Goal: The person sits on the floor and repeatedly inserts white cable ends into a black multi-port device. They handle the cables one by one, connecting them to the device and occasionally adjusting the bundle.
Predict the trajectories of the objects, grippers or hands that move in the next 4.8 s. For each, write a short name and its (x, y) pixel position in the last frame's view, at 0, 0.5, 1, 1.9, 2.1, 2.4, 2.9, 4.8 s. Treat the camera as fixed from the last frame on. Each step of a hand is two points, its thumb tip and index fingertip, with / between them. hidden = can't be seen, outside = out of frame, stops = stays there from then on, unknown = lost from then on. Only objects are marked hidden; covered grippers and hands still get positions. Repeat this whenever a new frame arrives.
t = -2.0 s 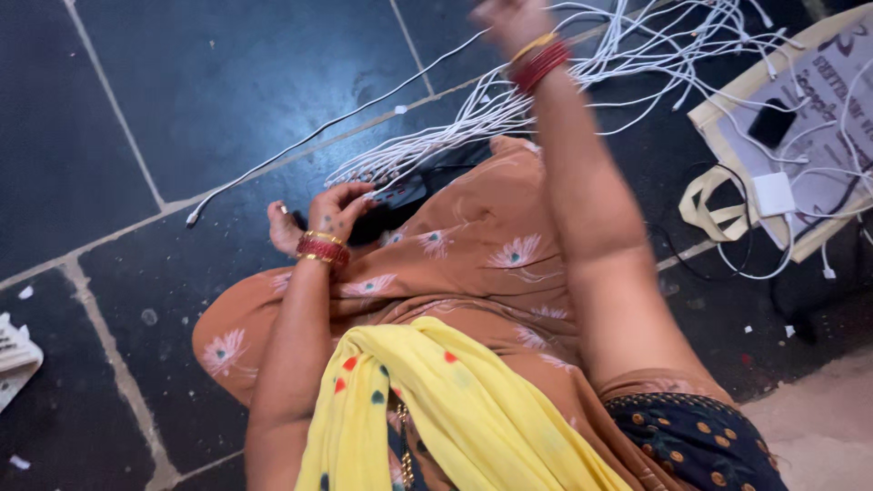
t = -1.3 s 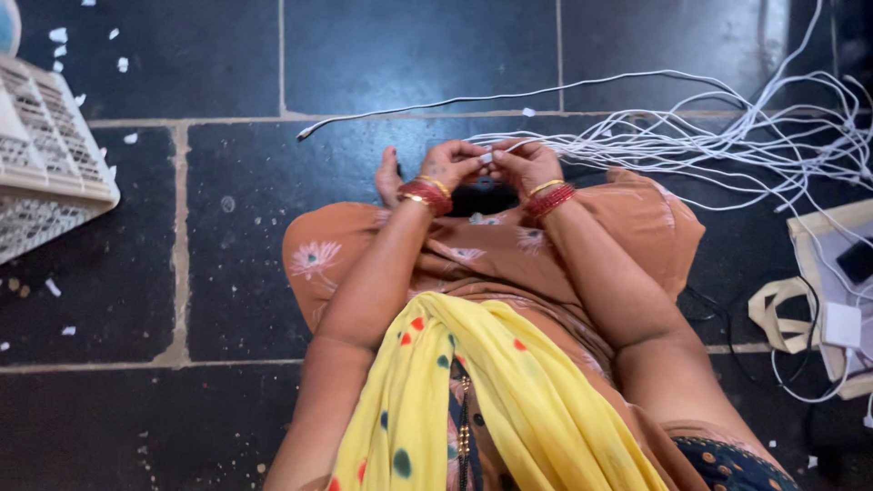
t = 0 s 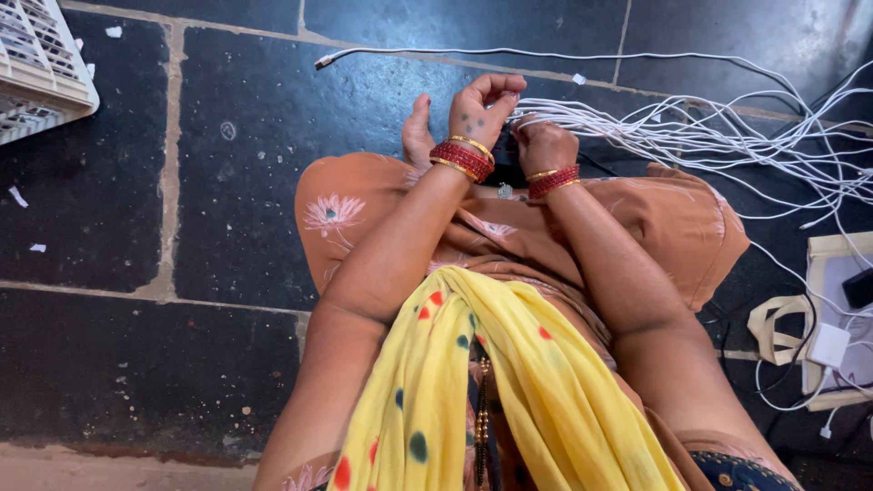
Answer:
white cable: (628, 136) (627, 137) (636, 141) (646, 137) (639, 140) (629, 143) (623, 151) hidden
left hand: (514, 95)/(519, 84) (510, 95)/(515, 85) (515, 108)/(523, 97) (511, 123)/(518, 111) (511, 118)/(518, 105) (514, 119)/(520, 106) (519, 121)/(524, 112) (523, 135)/(521, 130)

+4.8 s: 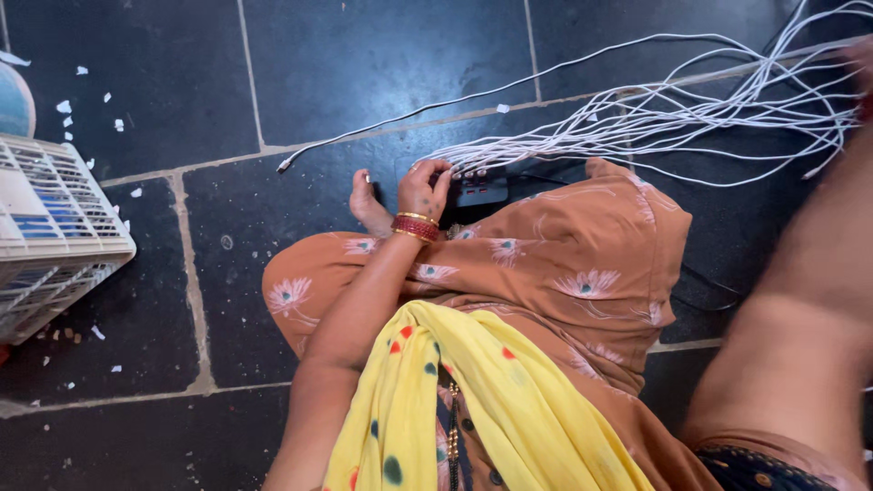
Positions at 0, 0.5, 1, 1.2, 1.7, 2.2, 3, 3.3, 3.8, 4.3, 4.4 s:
white cable: (552, 68) (552, 68) (552, 68) (552, 68) (544, 63) (557, 59) (542, 57) (475, 117) (610, 98) (652, 82) (645, 92)
left hand: (448, 172)/(446, 168) (454, 164)/(450, 159) (450, 157)/(447, 153) (426, 142)/(424, 136) (291, 141)/(295, 141) (296, 139)/(294, 139) (347, 261)/(350, 250) (245, 289)/(243, 278) (347, 220)/(351, 211) (448, 166)/(454, 156) (447, 171)/(454, 155)

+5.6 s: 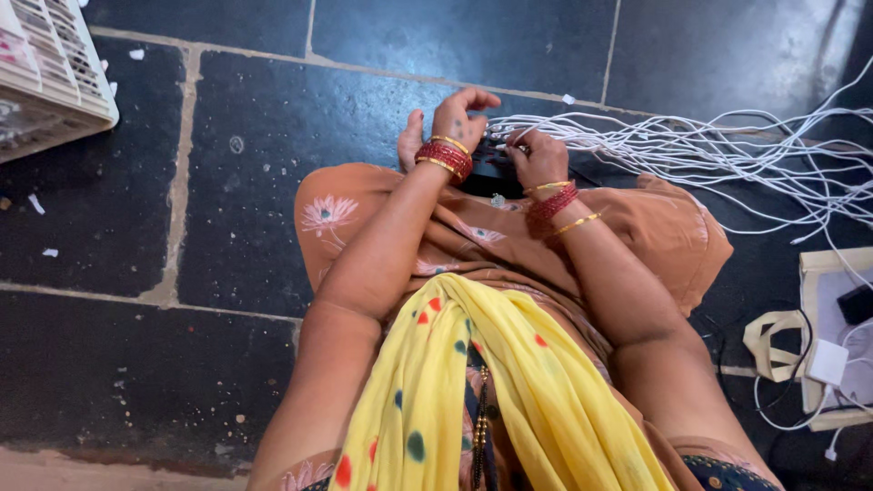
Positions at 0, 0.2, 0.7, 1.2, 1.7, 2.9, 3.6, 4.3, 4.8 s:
white cable: (655, 134) (654, 133) (647, 136) (655, 135) (682, 122) (661, 170) (651, 165) hidden hidden
left hand: (482, 117)/(493, 104) (480, 109)/(492, 94) (491, 105)/(502, 91) (491, 109)/(501, 99) (511, 131)/(513, 116) (469, 111)/(489, 89) (481, 113)/(501, 95) (463, 114)/(477, 101) (474, 127)/(484, 122)
right hand: (509, 147)/(513, 140) (501, 144)/(509, 141) (499, 141)/(506, 141) (498, 143)/(507, 145) (521, 120)/(524, 118) (500, 141)/(505, 140) (491, 138)/(497, 141) (577, 122)/(571, 128) (609, 100)/(602, 108)

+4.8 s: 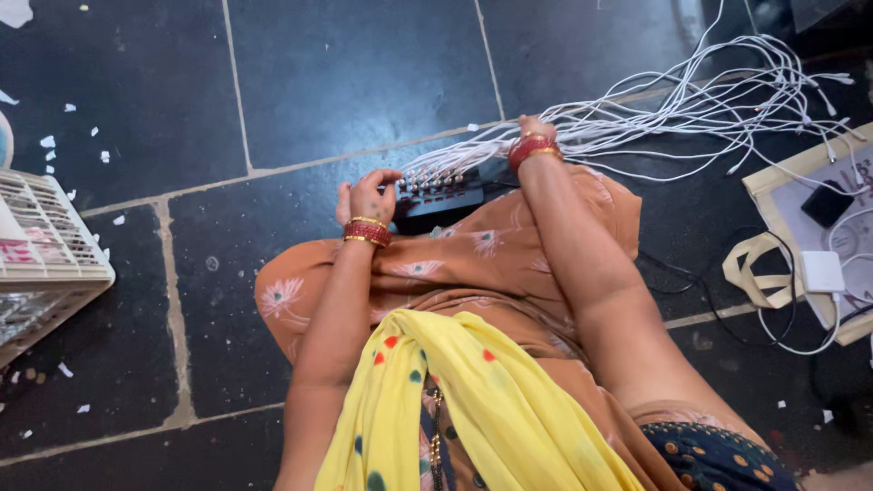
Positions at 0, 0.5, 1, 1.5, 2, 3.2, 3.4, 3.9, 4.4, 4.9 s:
bundle of white cables: (607, 125) (591, 128) (613, 125) (621, 112) (631, 69) (583, 107) (585, 110) (624, 105) (649, 103) (653, 139)
left hand: (391, 186)/(398, 179) (425, 186)/(411, 154) (473, 164)/(463, 126) (472, 171)/(459, 163) (536, 143)/(532, 94) (433, 211)/(443, 194) (435, 208)/(444, 190) (475, 201)/(485, 188) (513, 168)/(536, 139) (488, 199)/(498, 168)
right hand: (514, 118)/(515, 127) (483, 122)/(482, 129) (480, 112)/(476, 123) (541, 81)/(539, 89) (621, 40)/(607, 52) outside outside outside outside (604, 149)/(629, 138)

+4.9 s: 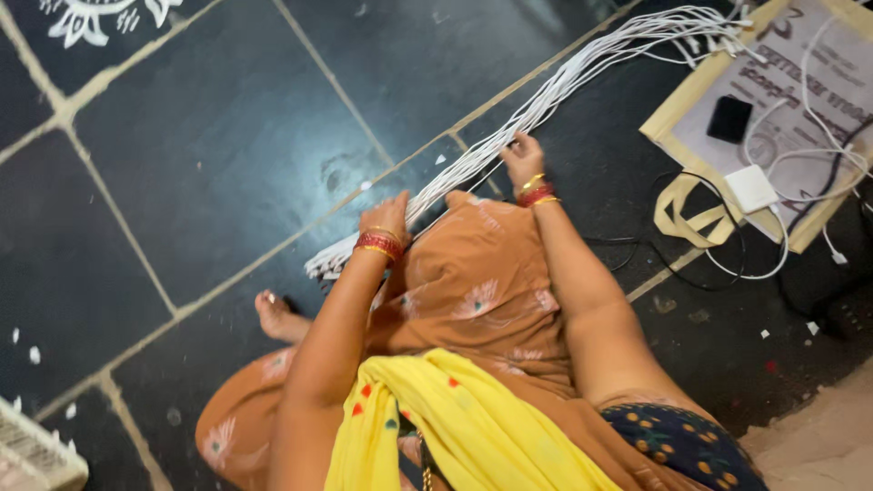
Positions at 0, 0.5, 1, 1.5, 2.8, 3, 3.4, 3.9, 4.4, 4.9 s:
bundle of white cables: (525, 120) (474, 146) stops
black multi-port device: (357, 277) (357, 277) (336, 267) (332, 274) (327, 274) (321, 292) stops
left hand: (405, 233)/(402, 202) (330, 283)/(308, 256) (338, 283)/(319, 262) (326, 263)/(323, 252) (362, 305)/(361, 296) (365, 304)/(363, 293) (369, 339)/(365, 327) (374, 323)/(370, 312) (317, 280)/(321, 271) (325, 265)/(327, 265)
right hand: (496, 142)/(514, 123) (466, 171)/(463, 170) (392, 242)/(396, 230) (365, 194)/(365, 184) (380, 234)/(382, 229) (377, 257)/(379, 247) (357, 287)/(377, 271) (368, 296)/(387, 281) (367, 299)/(371, 285) (365, 288)/(361, 277)

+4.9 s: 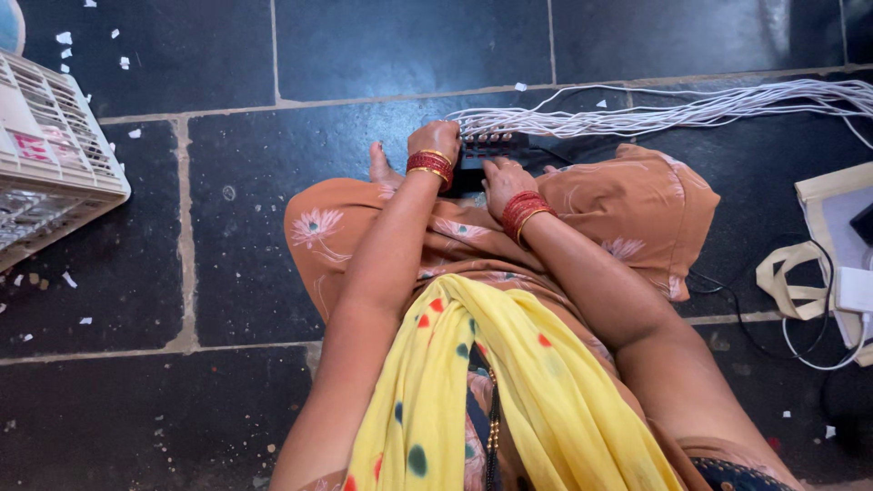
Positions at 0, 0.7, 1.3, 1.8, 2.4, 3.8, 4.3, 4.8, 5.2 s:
white cable: (641, 90) (638, 86) (649, 80) (678, 99) (719, 106) (648, 37) (613, 50) (598, 50) (598, 50)
left hand: (454, 136)/(453, 138) (455, 134)/(457, 139) (460, 136)/(458, 142) (476, 123)/(462, 124) (464, 116)/(467, 116) (334, 87)/(342, 78) (320, 74)/(324, 58) (318, 58)/(312, 38) (433, 119)/(432, 109)
right hand: (486, 181)/(486, 169) (508, 178)/(511, 150) (476, 184)/(473, 166) (477, 188)/(475, 171) (552, 97)/(539, 94) (768, 11)/(816, 8) (653, 62)/(663, 28) (618, 47)/(628, 12) (505, 129)/(504, 121)

